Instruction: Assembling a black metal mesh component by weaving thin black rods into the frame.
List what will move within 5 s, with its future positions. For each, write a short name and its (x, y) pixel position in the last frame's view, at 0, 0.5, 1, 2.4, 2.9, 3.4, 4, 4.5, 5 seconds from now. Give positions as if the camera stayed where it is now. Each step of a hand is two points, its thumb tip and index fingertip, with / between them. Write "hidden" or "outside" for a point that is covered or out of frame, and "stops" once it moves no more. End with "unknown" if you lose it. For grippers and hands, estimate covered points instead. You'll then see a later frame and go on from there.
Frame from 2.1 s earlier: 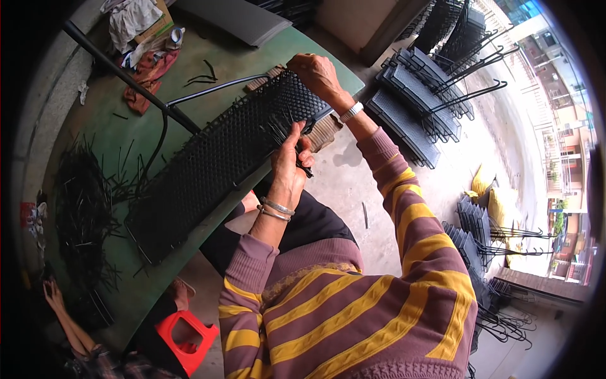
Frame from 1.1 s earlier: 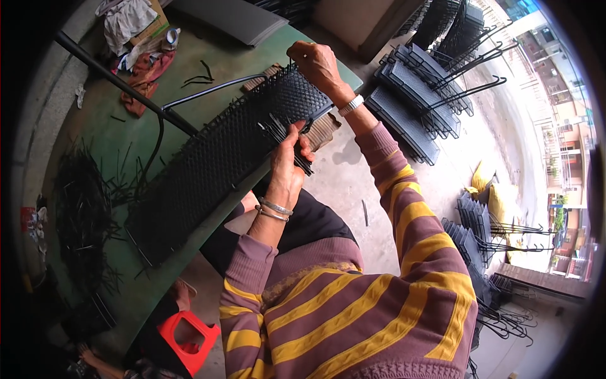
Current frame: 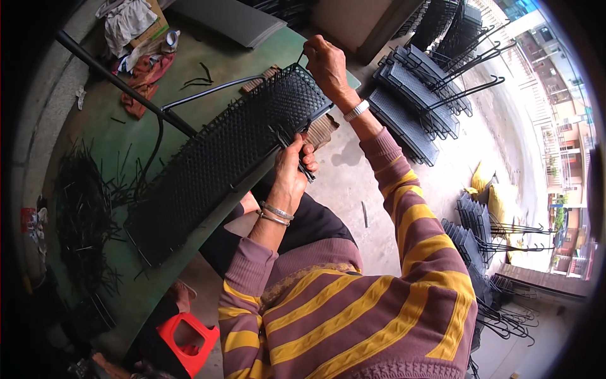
thin black rod: hidden hidden hidden (309, 58) (297, 62) (301, 62) hidden hidden hidden
right hand: (308, 47)/(310, 46) (303, 49)/(304, 49) (300, 56)/(298, 56) (321, 44)/(324, 42) (306, 53)/(306, 54) (304, 72)/(309, 75) (322, 48)/(324, 47) (306, 47)/(306, 48) (304, 52)/(305, 51)

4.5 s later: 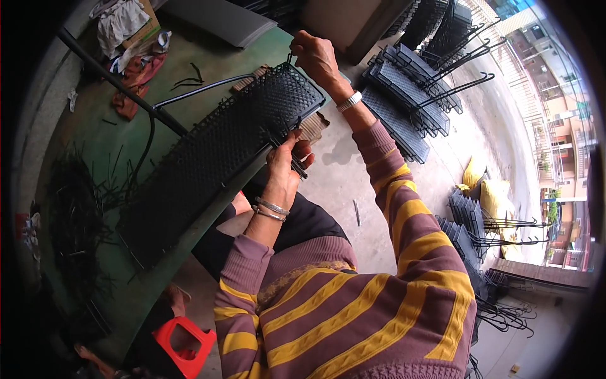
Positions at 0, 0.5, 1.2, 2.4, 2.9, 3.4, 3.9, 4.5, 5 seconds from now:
right hand: (296, 45)/(296, 47) (294, 51)/(295, 49) (296, 51)/(297, 51) (294, 58)/(295, 57) (291, 111)/(286, 106) (309, 49)/(309, 49) (295, 55)/(296, 54) (288, 86)/(291, 84) (298, 107)/(298, 106)

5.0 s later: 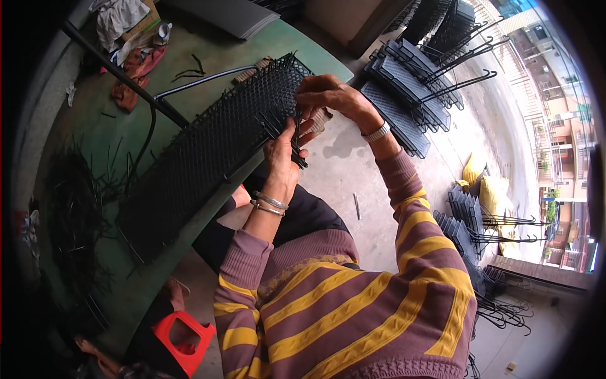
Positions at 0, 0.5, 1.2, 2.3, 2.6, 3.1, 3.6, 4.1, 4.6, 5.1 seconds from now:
thin black rod: (297, 121) (309, 56) (307, 56) (303, 60) hidden hidden hidden hidden hidden hidden
thin black rod: hidden hidden hidden hidden hidden (319, 69) (302, 55) hidden hidden hidden
thin black rod: hidden hidden hidden hidden hidden hidden hidden hidden (292, 120) (305, 57)
right hand: (304, 98)/(304, 97) (321, 43)/(322, 42) (317, 42)/(319, 44) (305, 60)/(306, 59) (306, 71)/(311, 72) (336, 52)/(335, 52) (309, 43)/(309, 44) (292, 89)/(290, 90) (303, 109)/(291, 108) (313, 48)/(313, 51)

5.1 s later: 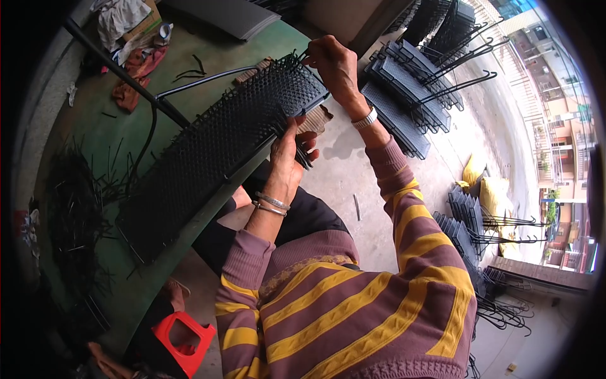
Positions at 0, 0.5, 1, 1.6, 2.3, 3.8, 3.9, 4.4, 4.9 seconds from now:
bundle of thin black rods: (294, 144) (293, 147) (292, 147) (290, 144) (287, 147) (286, 146) (287, 144) (284, 136) (286, 139)
thin black rod: hidden hidden hidden hidden (291, 120) (298, 59) (296, 59) hidden hidden
right hand: (310, 49)/(310, 52) (300, 50)/(300, 48) (297, 54)/(296, 52) (291, 60)/(287, 42) (301, 108)/(287, 101) (305, 57)/(305, 56) (303, 55)/(303, 54) (299, 61)/(299, 48) (296, 103)/(294, 107)

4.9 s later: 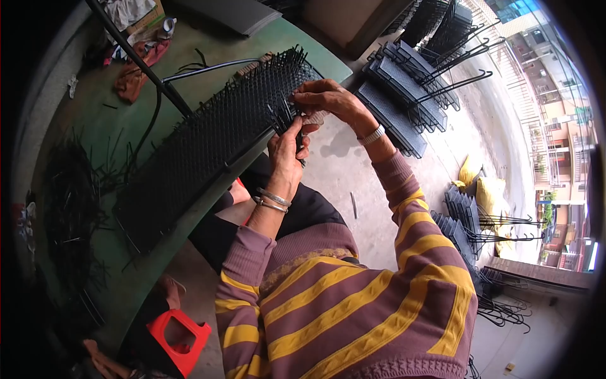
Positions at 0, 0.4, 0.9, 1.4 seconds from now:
thin black rod: (291, 110) (309, 78) (315, 58) (308, 59)
left hand: (300, 114)/(304, 117) (291, 116)/(296, 118) (291, 118)/(296, 118) (292, 116)/(294, 125)
right hand: (298, 95)/(296, 99) (326, 62)/(326, 64) (327, 48)/(327, 48) (311, 52)/(310, 54)

